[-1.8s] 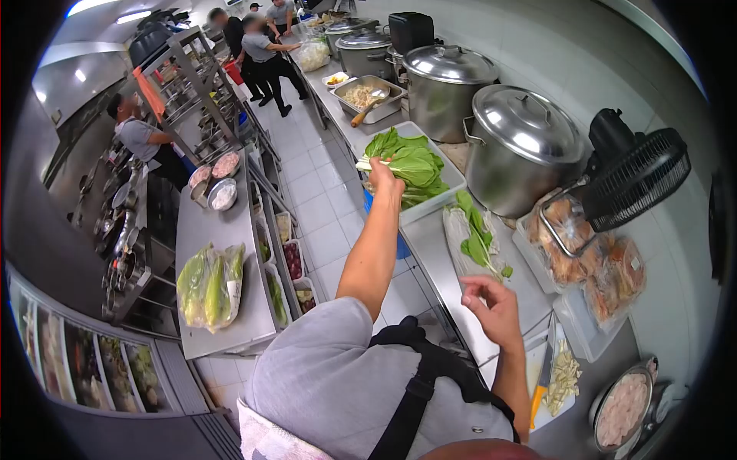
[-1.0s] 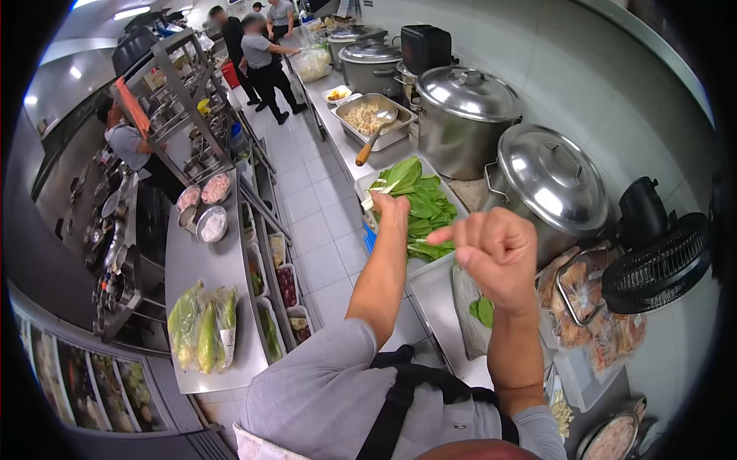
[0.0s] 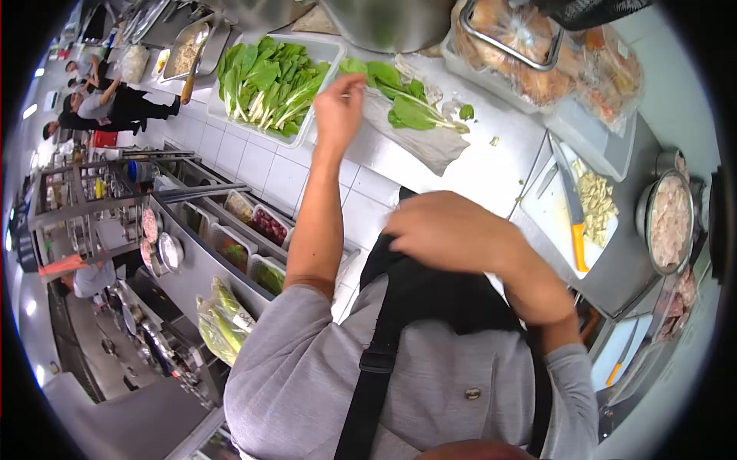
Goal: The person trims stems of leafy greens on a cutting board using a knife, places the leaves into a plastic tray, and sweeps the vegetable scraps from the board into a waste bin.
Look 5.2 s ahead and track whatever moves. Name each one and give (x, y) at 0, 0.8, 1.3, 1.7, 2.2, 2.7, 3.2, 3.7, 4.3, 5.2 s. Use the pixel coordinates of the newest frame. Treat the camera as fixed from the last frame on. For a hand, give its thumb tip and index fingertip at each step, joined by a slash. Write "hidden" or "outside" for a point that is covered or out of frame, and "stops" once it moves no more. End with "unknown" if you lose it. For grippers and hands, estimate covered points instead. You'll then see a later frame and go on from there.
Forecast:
yellow-handled knife: (571, 202) (566, 193) (583, 226) (583, 226) (573, 203) (571, 197) (570, 199) (575, 231) (577, 234) (577, 224)
bunch of leafy greens: hidden hidden hidden hidden (383, 100) (393, 93) (408, 54) (542, 154) (538, 175) (527, 176)
left hand: (358, 85)/(361, 77) (430, 153)/(429, 115) (440, 120)/(427, 99) (436, 127)/(435, 98) (436, 123)/(432, 89) (450, 106)/(430, 69) (456, 64)/(455, 48) (564, 197)/(566, 172) (551, 200)/(555, 161) (543, 191)/(545, 171)
right hand: (405, 245)/(396, 230) (577, 253)/(585, 247) (563, 264)/(556, 243) (663, 326)/(655, 322) (572, 262)/(583, 256) (576, 248)/(583, 246) (575, 247)/(583, 244) (571, 263)/(569, 253) (574, 274)/(575, 262) (575, 264)/(573, 254)

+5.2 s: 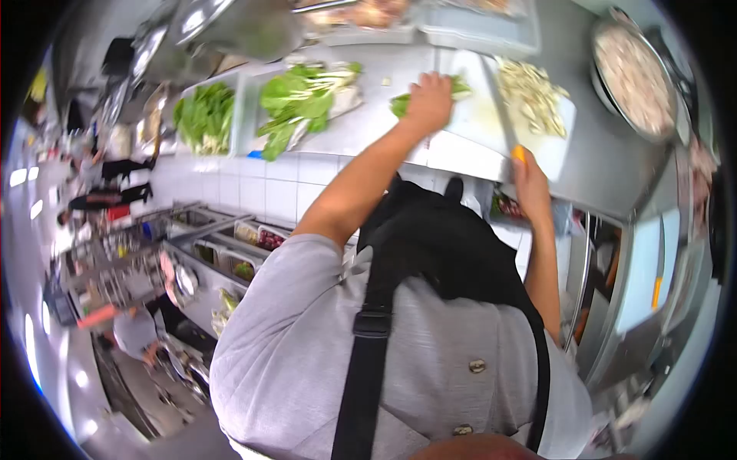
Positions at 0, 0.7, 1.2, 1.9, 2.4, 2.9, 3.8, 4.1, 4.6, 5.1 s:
bunch of leafy greens: (428, 97) (260, 68) hidden hidden hidden hidden hidden hidden hidden hidden
single leafy green stalk: hidden hidden hidden (205, 128) (179, 123) (225, 116) (269, 90) (271, 87) (276, 90) hidden
left hand: (452, 102)/(448, 84) (246, 66)/(250, 65) (218, 115)/(213, 114) (203, 148)/(198, 141) (181, 134)/(180, 132) (232, 143)/(225, 139) (298, 94)/(303, 86) (296, 100)/(300, 79) (337, 113)/(334, 102) (316, 109)/(309, 100)

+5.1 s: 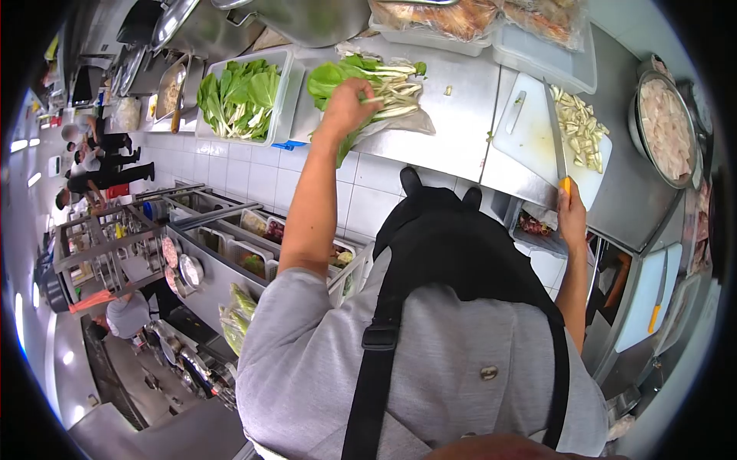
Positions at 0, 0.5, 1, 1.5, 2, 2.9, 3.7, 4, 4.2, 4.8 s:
yellow-handled knife: (558, 147) (559, 150) (562, 149) (570, 164) (586, 171) (570, 171) (559, 157) stops
bunch of leafy greens: (351, 80) (352, 81) (352, 69) (511, 113) (514, 120) (518, 119) (510, 121) (498, 119) (511, 116) (213, 87)
left hand: (377, 108)/(371, 96) (374, 100)/(370, 74) (380, 72)/(370, 53) (527, 131)/(531, 97) (525, 137)/(524, 124) (534, 139)/(535, 95) (530, 141)/(533, 109) (516, 128)/(515, 109) (518, 115)/(512, 106) (220, 76)/(215, 75)
right hand: (564, 188)/(567, 179) (562, 189)/(565, 181) (563, 189)/(568, 178) (573, 206)/(576, 195) (585, 214)/(588, 199) (571, 220)/(573, 204) (559, 195)/(562, 181) (566, 206)/(567, 194) (567, 206)/(570, 192) (561, 202)/(563, 192)

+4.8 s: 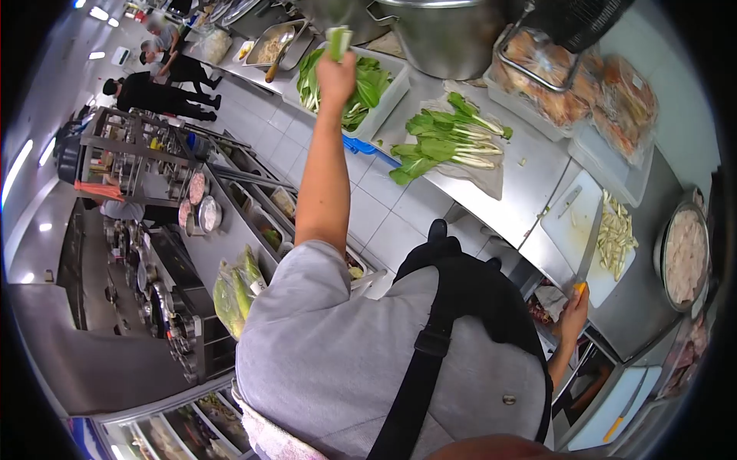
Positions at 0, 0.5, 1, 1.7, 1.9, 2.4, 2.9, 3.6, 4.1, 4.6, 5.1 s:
yellow-handled knife: (590, 253) (591, 250) (589, 251) (587, 253) (588, 252) (586, 252) (587, 252) (588, 251) (589, 253) (595, 263) (603, 275)
bunch of leafy greens: (340, 60) (332, 80) hidden hidden hidden hidden hidden hidden hidden hidden hidden
bunch of leafy greens: (443, 140) (443, 140) (443, 140) (450, 140) (451, 138) (448, 144) (446, 145) (443, 152) (442, 140) (556, 217) (567, 229)
left hand: (351, 54)/(345, 51) (356, 90)/(354, 89) (541, 357)/(561, 362) (464, 127)/(467, 121) (466, 134)/(470, 126) (462, 136)/(465, 120) (459, 146)/(465, 124) (456, 165)/(465, 144) (456, 142)/(457, 126) (574, 229)/(580, 209) (571, 255)/(576, 238)
right hand: (578, 291)/(582, 283) (575, 290)/(580, 283) (578, 289)/(583, 283) (576, 289)/(584, 283) (576, 289)/(584, 283) (576, 288)/(584, 280) (576, 289)/(585, 280) (575, 289)/(584, 281) (580, 290)/(586, 283) (588, 295)/(589, 287) (593, 307)/(600, 295)

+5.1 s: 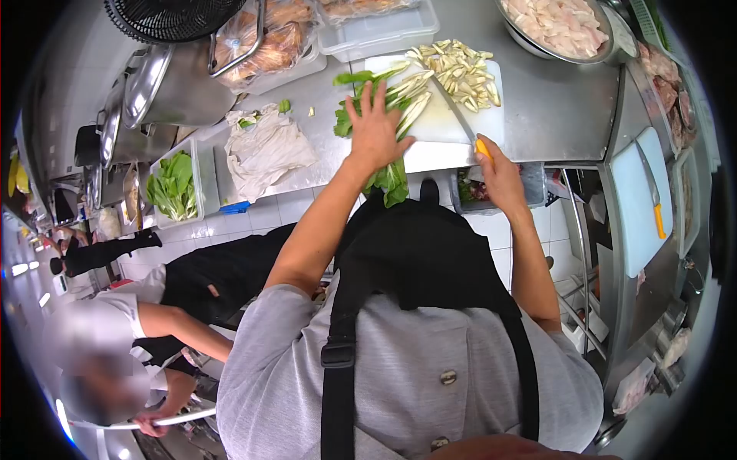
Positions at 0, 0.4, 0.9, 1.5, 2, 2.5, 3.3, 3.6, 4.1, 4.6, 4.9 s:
yellow-handled knife: (461, 117) (455, 106) (454, 105) (432, 110) (433, 100) (427, 105) (423, 100) (424, 101) (423, 98) (426, 102) (418, 102)
bunch of leafy greens: (382, 121) (376, 108) (374, 115) (373, 123) (371, 131) (337, 126) (140, 199) (141, 208) hidden hidden hidden
left hand: (408, 135)/(398, 118) (404, 123)/(383, 79) (409, 126)/(378, 73) (411, 121)/(383, 83) (394, 120)/(367, 95) (340, 96)/(325, 94) (142, 206)/(152, 196) (163, 178)/(160, 179) (149, 192)/(144, 193) (159, 174)/(151, 171) (256, 179)/(243, 157)
right hand: (481, 153)/(481, 136) (481, 150)/(480, 132) (485, 147)/(483, 130) (466, 151)/(464, 132) (466, 134)/(466, 125) (464, 135)/(465, 126) (452, 136)/(455, 122) (453, 136)/(456, 123) (450, 139)/(453, 127) (443, 139)/(451, 129) (443, 138)/(450, 122)

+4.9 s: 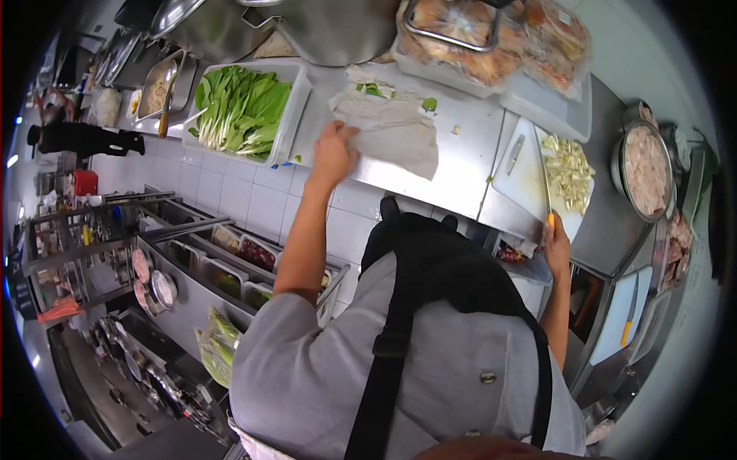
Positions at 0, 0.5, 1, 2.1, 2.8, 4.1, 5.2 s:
yellow-handled knife: (545, 184) (558, 194) (592, 221) (606, 211) stops
white cutting board: (541, 178) (541, 178) (541, 178) (541, 178) (530, 198) (488, 287) (521, 310)
sheet of wrapping paper: (388, 127) (439, 131) (524, 153) (582, 193) (568, 195) (539, 259) (539, 259)
gray plastic waste bin: (518, 255) (518, 255) (518, 255) (518, 255) (518, 255) (537, 265) (581, 310)
left hand: (357, 157)/(355, 125) (456, 131)/(449, 114) (537, 146)/(531, 139) (558, 178)/(554, 164) (509, 210)/(492, 204) (475, 327)/(470, 314) (545, 340)/(540, 334)
right hand: (549, 223)/(554, 211) (563, 241)/(567, 229) (594, 245)/(601, 234) (602, 201)/(606, 183) (576, 196)/(579, 172) (517, 286)/(515, 284) (601, 242)/(620, 230)

